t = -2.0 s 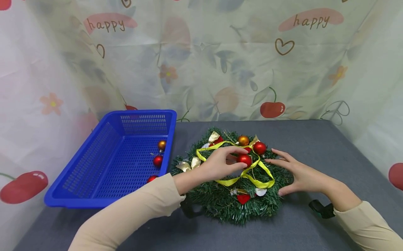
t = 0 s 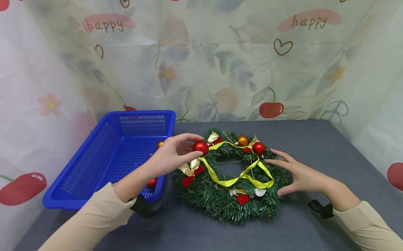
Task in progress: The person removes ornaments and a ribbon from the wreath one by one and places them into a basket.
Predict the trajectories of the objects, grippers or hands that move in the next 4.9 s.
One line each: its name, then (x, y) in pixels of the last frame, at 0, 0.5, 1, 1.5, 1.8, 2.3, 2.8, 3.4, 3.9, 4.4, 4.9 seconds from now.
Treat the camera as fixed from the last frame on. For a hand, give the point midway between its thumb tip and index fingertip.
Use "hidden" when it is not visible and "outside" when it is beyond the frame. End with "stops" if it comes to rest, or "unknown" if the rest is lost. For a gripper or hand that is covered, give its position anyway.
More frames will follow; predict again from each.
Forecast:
red ball ornament: (200, 149) (183, 140) (166, 135) (153, 130) (153, 132) (155, 136) (157, 142) (158, 152) stops
left hand: (203, 146) (185, 138) (169, 132) (156, 127) (156, 129) (158, 135) (160, 139) (161, 132) (190, 135) (222, 145) (244, 150)

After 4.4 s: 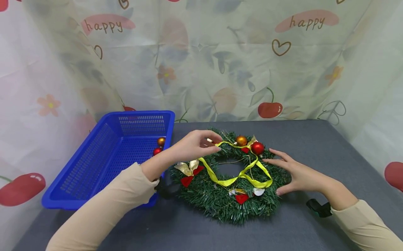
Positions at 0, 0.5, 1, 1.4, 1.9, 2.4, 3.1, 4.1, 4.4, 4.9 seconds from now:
red ball ornament: (258, 148) (258, 148) (258, 148) (258, 148) (257, 147) (253, 142) (241, 142) (218, 143) (208, 141) (186, 134)
left hand: (221, 145) (243, 149) (251, 144) (257, 144) (256, 145) (252, 141) (241, 141) (219, 142) (208, 140) (187, 134)

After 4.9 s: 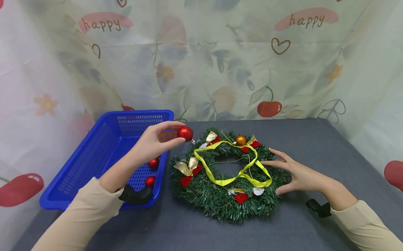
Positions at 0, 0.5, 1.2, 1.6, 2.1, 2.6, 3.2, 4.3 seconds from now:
red ball ornament: (185, 134) (166, 133) (149, 130) (144, 130) (140, 130) (138, 130) (139, 134) (109, 193)
left hand: (186, 133) (168, 131) (150, 129) (145, 127) (142, 128) (140, 129) (143, 133) (147, 136)

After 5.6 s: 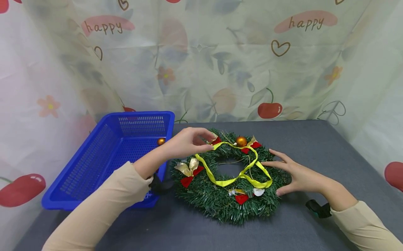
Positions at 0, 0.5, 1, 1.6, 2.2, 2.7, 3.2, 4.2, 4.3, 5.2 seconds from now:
gold ball ornament: (241, 142) (241, 142) (241, 142) (241, 142) (241, 142) (241, 142) (242, 140) (234, 139) (232, 140) (219, 142)
left hand: (214, 143) (234, 143) (239, 136) (242, 138) (242, 141) (242, 141) (242, 139) (233, 138) (232, 139) (219, 141)

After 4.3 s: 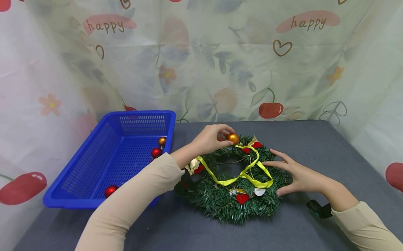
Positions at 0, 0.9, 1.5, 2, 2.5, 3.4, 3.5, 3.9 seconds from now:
gold ball ornament: (233, 139) (220, 142) (207, 139) (192, 133) (175, 130) (154, 130) (152, 130) (148, 130)
left hand: (233, 139) (220, 140) (206, 139) (192, 133) (175, 130) (155, 129) (153, 128) (149, 129)

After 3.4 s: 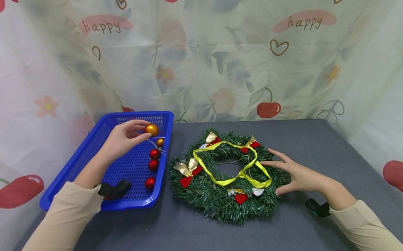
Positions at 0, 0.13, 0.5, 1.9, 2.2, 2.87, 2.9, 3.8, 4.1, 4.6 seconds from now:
gold ball ornament: (152, 130) (150, 130) (145, 131) (143, 140) (93, 197) stops
left hand: (153, 129) (150, 129) (146, 129) (145, 139) (146, 143) (178, 143) (180, 144) (234, 166) (240, 167) (244, 168)

